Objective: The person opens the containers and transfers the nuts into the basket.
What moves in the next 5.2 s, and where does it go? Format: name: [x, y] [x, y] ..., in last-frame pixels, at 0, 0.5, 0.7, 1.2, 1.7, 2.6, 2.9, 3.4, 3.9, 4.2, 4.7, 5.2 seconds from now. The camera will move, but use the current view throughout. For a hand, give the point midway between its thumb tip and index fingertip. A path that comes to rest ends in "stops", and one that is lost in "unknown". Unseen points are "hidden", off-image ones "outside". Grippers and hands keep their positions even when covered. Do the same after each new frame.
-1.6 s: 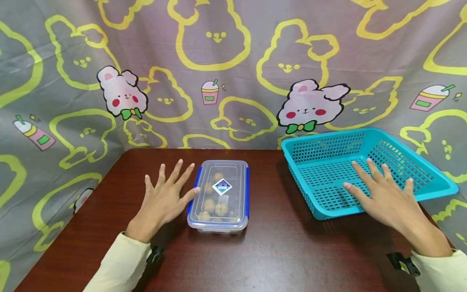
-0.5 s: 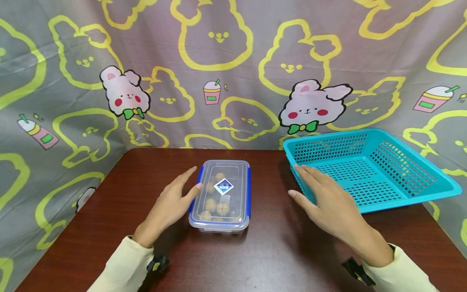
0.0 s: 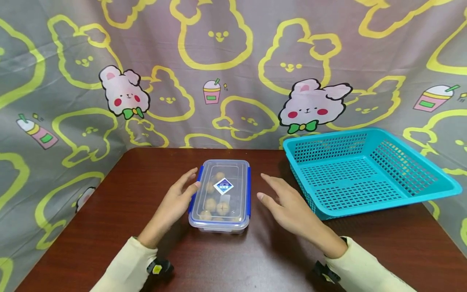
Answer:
right hand: [260, 183] [248, 181] [245, 180] stops

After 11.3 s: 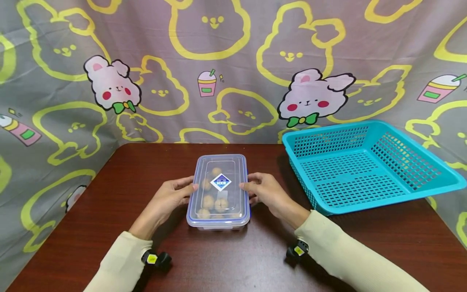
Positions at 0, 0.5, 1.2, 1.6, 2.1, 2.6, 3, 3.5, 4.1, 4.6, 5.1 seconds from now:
clear plastic lid with blue trim: [220, 187] [220, 187] [217, 183] [207, 183] [199, 180] [203, 174] [203, 167] [200, 162] [203, 173] [200, 176] [197, 182]
left hand: [197, 181] [196, 182] [192, 177] [182, 176] [172, 174] [173, 173] [171, 168] [171, 169] [173, 172] [165, 171] [165, 178]
right hand: [242, 181] [242, 180] [241, 175] [232, 175] [224, 173] [229, 168] [231, 167] [233, 164] [231, 167] [232, 169] [228, 169]

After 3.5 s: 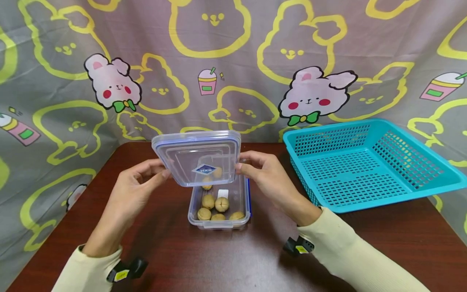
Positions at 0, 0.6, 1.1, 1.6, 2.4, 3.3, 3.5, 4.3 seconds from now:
clear plastic lid with blue trim: [200, 161] [203, 172] [200, 175] [197, 181] [172, 189] [148, 191] [148, 191] [150, 194]
left hand: [171, 168] [173, 171] [165, 170] [165, 177] [141, 180] [124, 182] [124, 184] [126, 187]
right hand: [233, 163] [232, 166] [232, 168] [228, 168] [202, 178] [170, 183] [166, 187] [160, 188]

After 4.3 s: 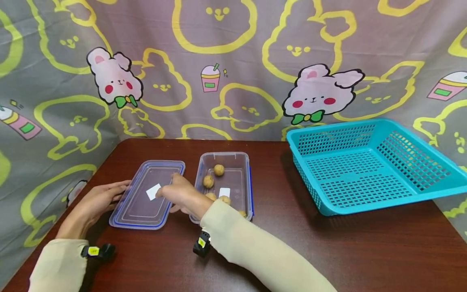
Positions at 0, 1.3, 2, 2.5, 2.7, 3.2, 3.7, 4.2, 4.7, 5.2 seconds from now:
left hand: [127, 184] [129, 174] [175, 172] [194, 182] [197, 184] [204, 188] [206, 193] stops
right hand: [161, 186] [164, 180] [194, 179] [209, 185] [213, 187] [217, 188] [214, 193] [215, 196] stops

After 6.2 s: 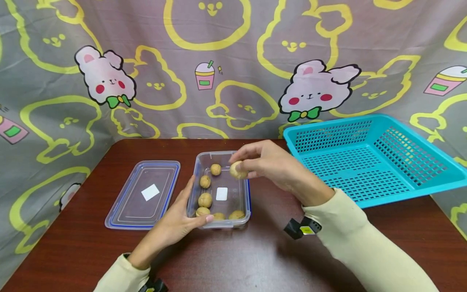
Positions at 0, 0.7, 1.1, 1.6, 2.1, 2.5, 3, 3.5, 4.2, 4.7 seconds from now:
walnut: [239, 170] [296, 135] [307, 135] [308, 146] [306, 157] stops
right hand: [232, 166] [292, 128] [305, 129] [302, 144] [302, 157] [302, 158] [304, 155] [309, 142] [278, 154] [240, 174]

